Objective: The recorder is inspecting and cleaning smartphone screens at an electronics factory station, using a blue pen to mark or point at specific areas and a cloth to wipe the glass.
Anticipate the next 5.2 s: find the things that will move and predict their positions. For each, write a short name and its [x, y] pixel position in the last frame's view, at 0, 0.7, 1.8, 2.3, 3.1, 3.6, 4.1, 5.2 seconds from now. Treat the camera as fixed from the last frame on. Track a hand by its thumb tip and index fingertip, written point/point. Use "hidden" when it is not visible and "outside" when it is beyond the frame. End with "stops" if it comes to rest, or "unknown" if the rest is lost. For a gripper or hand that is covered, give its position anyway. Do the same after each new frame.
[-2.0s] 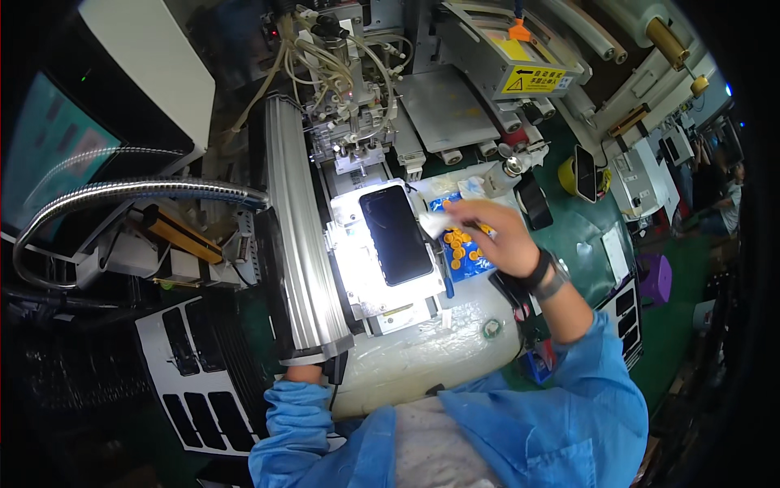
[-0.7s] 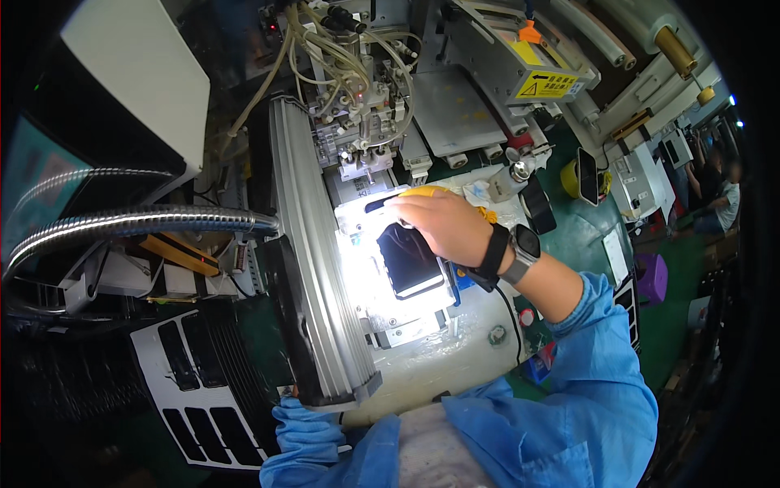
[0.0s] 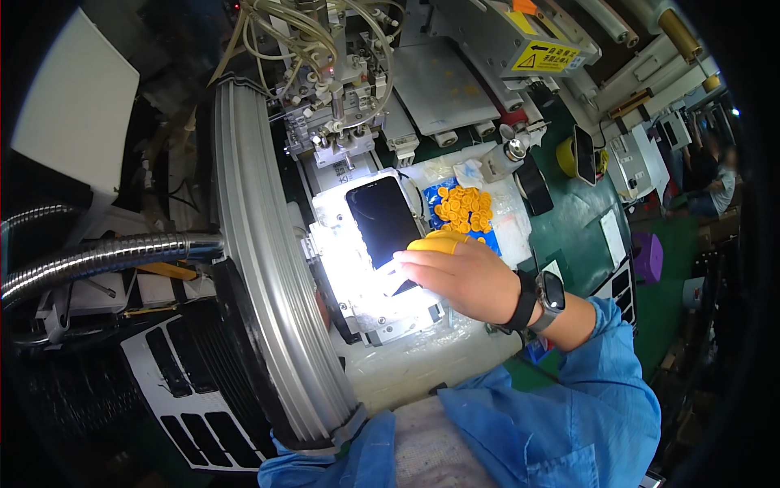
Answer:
white wiping cloth on metal clip: [392, 276] [368, 209] [370, 192] [391, 251] [370, 223] [395, 279] [449, 312] [498, 317]
right hand: [429, 283]/[406, 267] [405, 216]/[383, 198] [406, 195]/[385, 182] [433, 256]/[407, 241] [409, 232]/[385, 213] [430, 287]/[411, 271] [470, 326]/[455, 306] [480, 292]/[491, 292]

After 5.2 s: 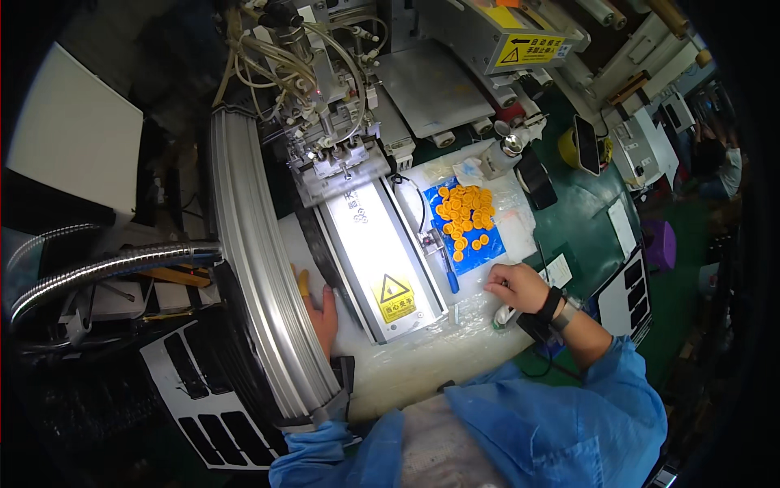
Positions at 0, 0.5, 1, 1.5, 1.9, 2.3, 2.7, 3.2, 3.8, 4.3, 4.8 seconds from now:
black smartphone screen: [386, 237] [386, 237] [386, 237] [384, 231] [329, 324] [276, 368] [171, 370] [164, 386] stops
white wiping cloth on metal clip: [505, 314] [502, 312] [500, 313] [497, 311] [500, 308] [507, 303] [506, 300] [511, 293] stops
left hand: [323, 292]/[303, 275] [322, 294]/[299, 274] [354, 262]/[329, 235] [406, 226]/[351, 212] [274, 331]/[324, 291] [246, 383]/[254, 375] [154, 373]/[162, 374] [115, 402]/[99, 398] unknown
right hand: [486, 289]/[497, 289] [482, 296]/[496, 288] [480, 294]/[492, 287] [477, 295]/[490, 287] [482, 291]/[495, 284] [489, 286]/[500, 279] [488, 280]/[498, 273] stops

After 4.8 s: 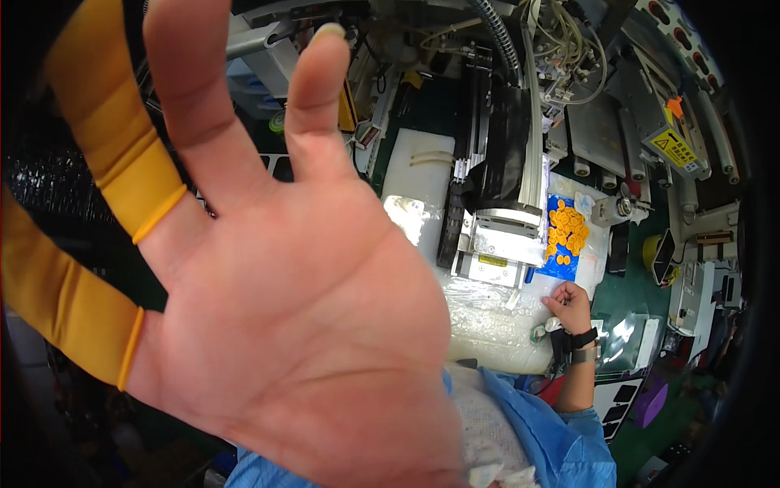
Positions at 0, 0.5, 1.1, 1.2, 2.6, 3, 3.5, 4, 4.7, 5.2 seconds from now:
black smartphone screen: [256, 289] [256, 289] [256, 289] [256, 289] [256, 289] [256, 289] [252, 290] [249, 272] [473, 276] [533, 228]
white wiping cloth on metal clip: [552, 325] [553, 323] [553, 323] [553, 323] [544, 326] [545, 332] [521, 343] [518, 345] [511, 355] [547, 295]
left hand: outside/[36, 198] outside/[50, 137] [227, 450]/[79, 110] [257, 466]/[85, 99] [388, 242]/[384, 248] [275, 274]/[251, 259] [268, 287]/[235, 270] [246, 284]/[228, 274] [463, 291]/[463, 256] [508, 255]/[519, 203]
right hand: [544, 301]/[553, 300] [544, 301]/[554, 299] [544, 300]/[554, 299] [544, 301]/[554, 299] [541, 302]/[552, 301] [542, 304]/[548, 307] [512, 316]/[519, 315] [509, 318]/[517, 317] [489, 323]/[487, 308] [536, 253]/[532, 268]

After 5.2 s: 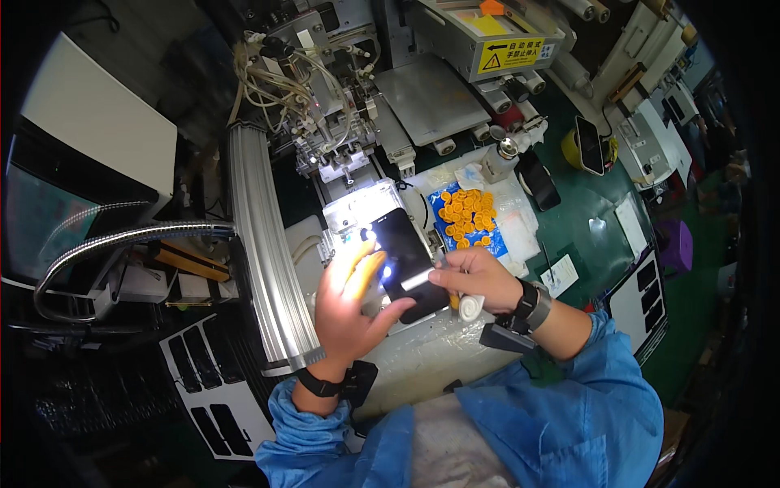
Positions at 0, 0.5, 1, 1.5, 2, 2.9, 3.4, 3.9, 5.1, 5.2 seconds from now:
black smartphone screen: [408, 264] [388, 232] stops
white wiping cloth on metal clip: [469, 305] [446, 262] [455, 269] [460, 291] [490, 254] [377, 224] [372, 192] [366, 213] [404, 283] [404, 285]
left hand: [404, 301]/[377, 255] [406, 282]/[385, 222] [406, 281]/[387, 225] [406, 289]/[386, 227] [331, 277]/[309, 256] [334, 304]/[319, 285] stops
right hand: [432, 278]/[440, 290] [410, 235]/[429, 253] [418, 245]/[423, 254] [424, 271]/[434, 264] [489, 227]/[484, 228] [406, 226]/[383, 217] [397, 189]/[382, 182] [405, 211]/[381, 200] [433, 293]/[411, 277] [434, 295]/[412, 279]

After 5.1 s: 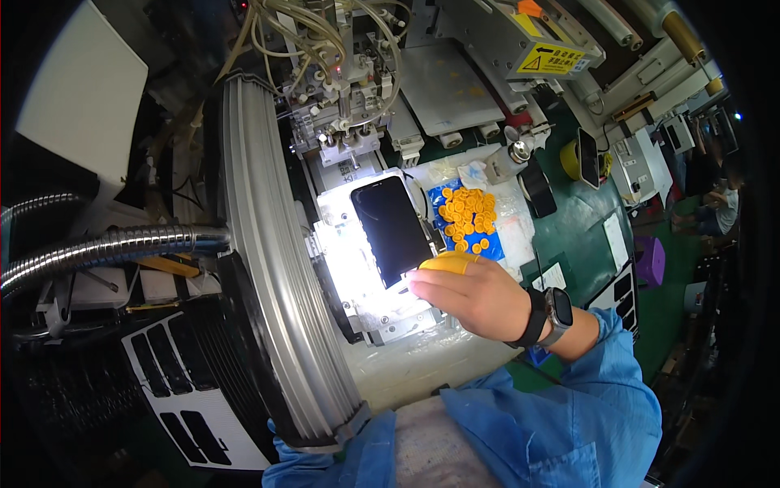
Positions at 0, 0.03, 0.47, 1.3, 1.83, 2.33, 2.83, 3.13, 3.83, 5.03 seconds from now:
black smartphone screen: [391, 231] [391, 231] [391, 231] [391, 231] [391, 231] [391, 231] [391, 231] [395, 234] [400, 316] [237, 437]
white wiping cloth on metal clip: [408, 289] [409, 291] [445, 315] [507, 335] [497, 320] [494, 322] [492, 322] [489, 322] [489, 320] [497, 312]
right hand: [440, 301]/[418, 284] [440, 304]/[419, 286] [465, 325]/[452, 304] [497, 323]/[517, 319] [487, 302]/[496, 302] [478, 305]/[493, 302] [476, 306]/[492, 302] [474, 305]/[489, 300] [474, 303]/[489, 298] [479, 297]/[489, 293]

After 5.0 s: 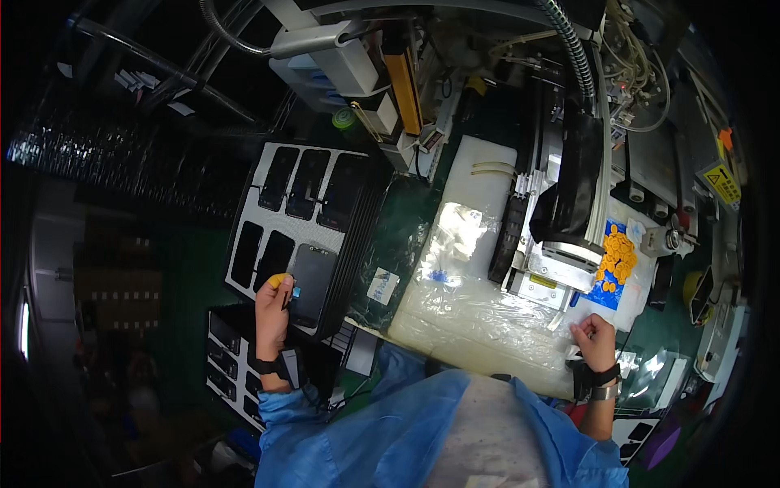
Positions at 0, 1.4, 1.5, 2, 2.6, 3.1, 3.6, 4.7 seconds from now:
black smartphone screen: [274, 257] [397, 270] [447, 282] [532, 284] [570, 225] [567, 222] [561, 220] [561, 220]
white wiping cloth on metal clip: [575, 353] [552, 361] [538, 368] [573, 357] [603, 275] [586, 308] [607, 300] [674, 241]
left hand: [286, 277]/[294, 279] [392, 282]/[395, 262] [442, 293]/[447, 267] [514, 269]/[518, 245] [570, 266]/[589, 210] [563, 269]/[582, 209] [482, 206]/[474, 183] [470, 230]/[477, 205]
right hand: [573, 330]/[581, 333] [548, 326]/[554, 322] [526, 331]/[529, 319] [559, 310]/[556, 319] [595, 234]/[591, 254] [578, 271]/[586, 271] [623, 292]/[619, 282] [675, 261]/[680, 247]

